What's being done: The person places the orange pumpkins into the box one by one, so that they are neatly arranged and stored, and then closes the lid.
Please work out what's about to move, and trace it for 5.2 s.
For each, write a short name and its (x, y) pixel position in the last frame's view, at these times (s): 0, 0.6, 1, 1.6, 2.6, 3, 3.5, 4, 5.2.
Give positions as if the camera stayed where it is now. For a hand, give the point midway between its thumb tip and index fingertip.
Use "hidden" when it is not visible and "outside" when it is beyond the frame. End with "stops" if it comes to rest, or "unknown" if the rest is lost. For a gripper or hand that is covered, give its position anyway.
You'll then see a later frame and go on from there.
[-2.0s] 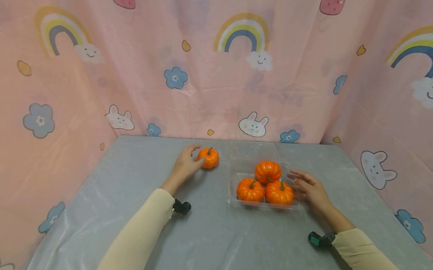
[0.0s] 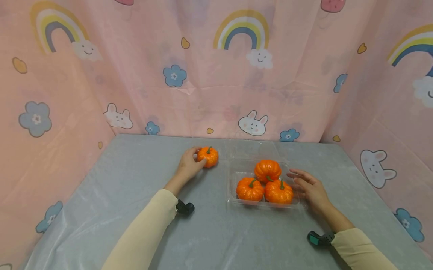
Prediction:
small orange pumpkin: (208, 157) (208, 158) (208, 158) (208, 159) (209, 160) (215, 157) (228, 156) (236, 158) (245, 165)
left hand: (210, 154) (210, 154) (211, 154) (210, 155) (212, 156) (217, 154) (228, 154) (237, 157) (246, 166)

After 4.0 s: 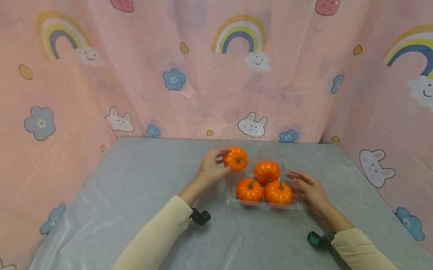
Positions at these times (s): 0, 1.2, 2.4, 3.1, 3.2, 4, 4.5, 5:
small orange pumpkin: (235, 159) (244, 165) (240, 168) stops
left hand: (236, 158) (245, 166) (233, 155) stops
right hand: (295, 174) (296, 174) (295, 174) (296, 174) (295, 174) (297, 176) (298, 182) (298, 184)

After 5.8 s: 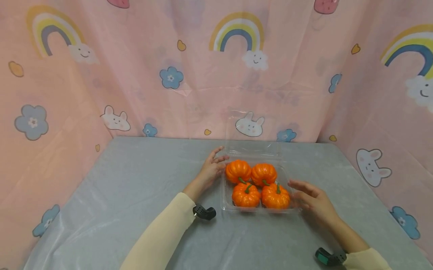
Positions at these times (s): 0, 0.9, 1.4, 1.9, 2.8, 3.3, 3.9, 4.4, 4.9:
left hand: (231, 156) (231, 153) (227, 150) (224, 148) (226, 154) (225, 159) (226, 165) (226, 178) (227, 185)
right hand: (296, 186) (295, 187) (292, 185) (295, 179) (303, 176) (303, 177) (298, 183) (295, 191) (294, 191)

